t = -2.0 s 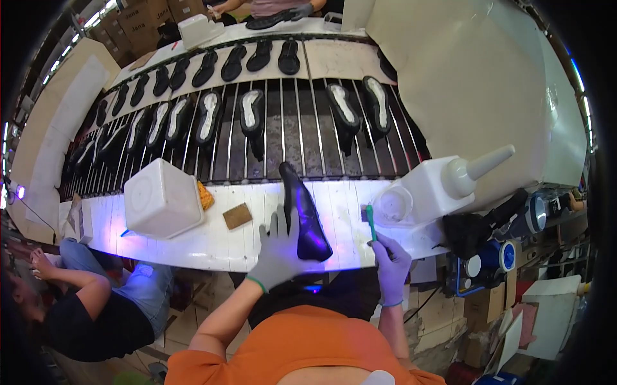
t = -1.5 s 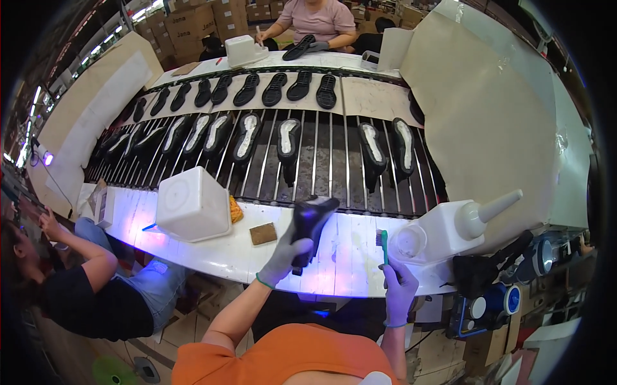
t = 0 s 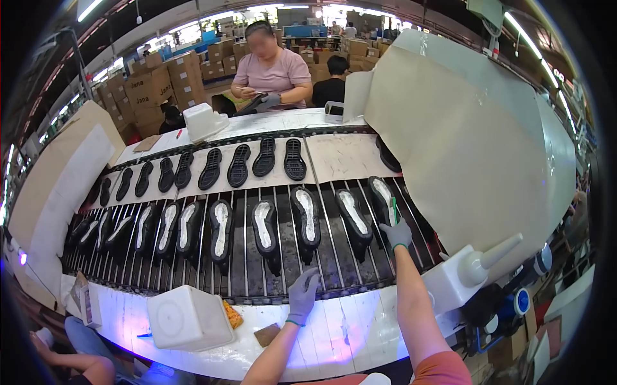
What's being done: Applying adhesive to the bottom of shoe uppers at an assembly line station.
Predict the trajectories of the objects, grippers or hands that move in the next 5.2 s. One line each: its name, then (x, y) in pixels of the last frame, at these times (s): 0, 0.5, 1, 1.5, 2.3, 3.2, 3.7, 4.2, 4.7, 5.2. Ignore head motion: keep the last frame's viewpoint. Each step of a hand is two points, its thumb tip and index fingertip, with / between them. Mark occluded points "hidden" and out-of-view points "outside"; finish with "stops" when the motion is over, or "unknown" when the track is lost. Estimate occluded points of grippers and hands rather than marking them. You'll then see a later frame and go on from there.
green toothbrush: (394, 212) (412, 191) (459, 263) (421, 311) (427, 305) (375, 354) (376, 373) (378, 330) (379, 344) (381, 315)
black shoe upper with white bottom: (383, 202) (393, 218) (374, 294) (327, 354) (356, 363) stops
left hand: (315, 277)/(316, 270) (321, 277)/(321, 272) (365, 313)/(356, 292) (349, 358)/(343, 339) (375, 363)/(347, 345) (365, 353)/(338, 340) (375, 361)/(346, 353) (376, 359)/(346, 353) (375, 362)/(345, 353) (364, 355)/(351, 352)
right hand: (382, 225)/(401, 219) (395, 212)/(412, 214) (431, 287)/(428, 264) (427, 321)/(432, 316) (432, 314)/(422, 311) (390, 363)/(388, 353) (388, 377)/(386, 366) (391, 341)/(392, 335) (395, 348)/(393, 347) (397, 323)/(396, 321)

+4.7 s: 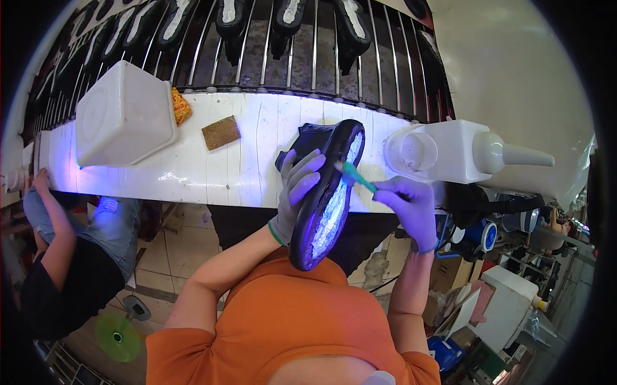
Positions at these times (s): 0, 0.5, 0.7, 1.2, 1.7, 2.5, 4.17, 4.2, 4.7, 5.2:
green toothbrush: (359, 179) (370, 141) (363, 172) (356, 197) (373, 189) (364, 225) (410, 162) (409, 161) (423, 156) (396, 180)
black shoe upper with white bottom: (327, 192) (328, 192) (330, 192) (328, 193) (326, 189) (338, 203) (288, 155) (286, 156) (326, 163) (358, 183)
left hand: (346, 203)/(313, 173) (336, 188)/(322, 173) (339, 190)/(324, 173) (345, 200)/(326, 172) (343, 196)/(324, 159) (347, 229)/(365, 166) (262, 131)/(286, 131) (261, 131)/(286, 132) (305, 141)/(321, 140) (356, 177)/(357, 147)
right hand: (378, 193)/(375, 191) (388, 160)/(385, 158) (380, 195)/(377, 187) (375, 214)/(378, 200) (382, 213)/(381, 208) (380, 242)/(386, 221) (416, 177)/(417, 175) (417, 178)/(416, 175) (423, 178)/(412, 171) (414, 200)/(417, 179)

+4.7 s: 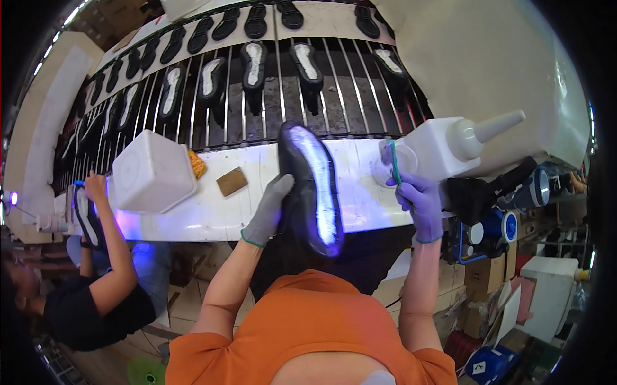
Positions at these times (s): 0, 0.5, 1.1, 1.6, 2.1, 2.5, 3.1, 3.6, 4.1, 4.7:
green toothbrush: (395, 164) (360, 187) (364, 129) (363, 161) (362, 154) (362, 181) (357, 247) (362, 250) (361, 230) (366, 233)
black shoe upper with white bottom: (310, 191) (326, 197) (335, 193) (334, 197) (335, 199) (332, 207) (324, 195) (325, 196) (322, 198) (326, 215)
left hand: (287, 175)/(305, 173) (314, 189)/(325, 170) (337, 217)/(324, 159) (332, 227)/(326, 171) (331, 222)/(331, 169) (330, 215)/(337, 182) (315, 189)/(322, 181) (318, 179)/(321, 180) (313, 167)/(324, 179) (322, 175)/(336, 189)
right hand: (399, 182)/(390, 180) (382, 201)/(378, 181) (383, 151)/(382, 136) (389, 174)/(381, 156) (391, 167)/(385, 151) (391, 189)/(383, 171) (382, 244)/(373, 230) (390, 247)/(380, 235) (388, 230)/(379, 216) (389, 230)/(381, 216)

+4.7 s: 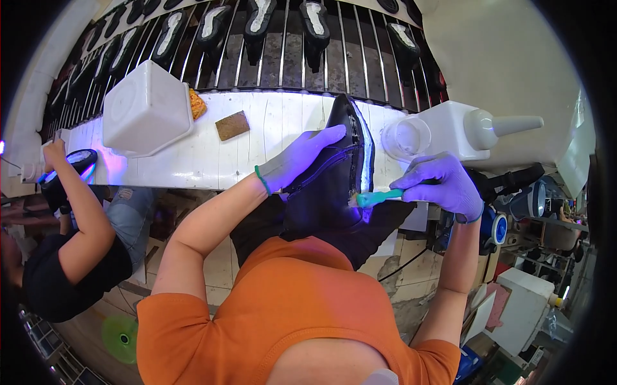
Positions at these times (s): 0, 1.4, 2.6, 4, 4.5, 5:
green toothbrush: (380, 197) (376, 196) (369, 174) (415, 151) (407, 157) (414, 162)
black shoe upper with white bottom: (335, 173) (328, 213) (326, 180) (315, 143) (325, 123) (339, 26)
left hand: (340, 130)/(349, 148) (376, 236)/(381, 228) (341, 133)/(354, 143) (296, 196)/(299, 133) (324, 159)/(312, 106) (352, 46)/(314, 27)
right hand: (404, 199)/(398, 183) (399, 191)/(389, 173) (404, 183)/(395, 164) (433, 172)/(430, 167) (420, 167)/(430, 151) (434, 184)/(446, 166)

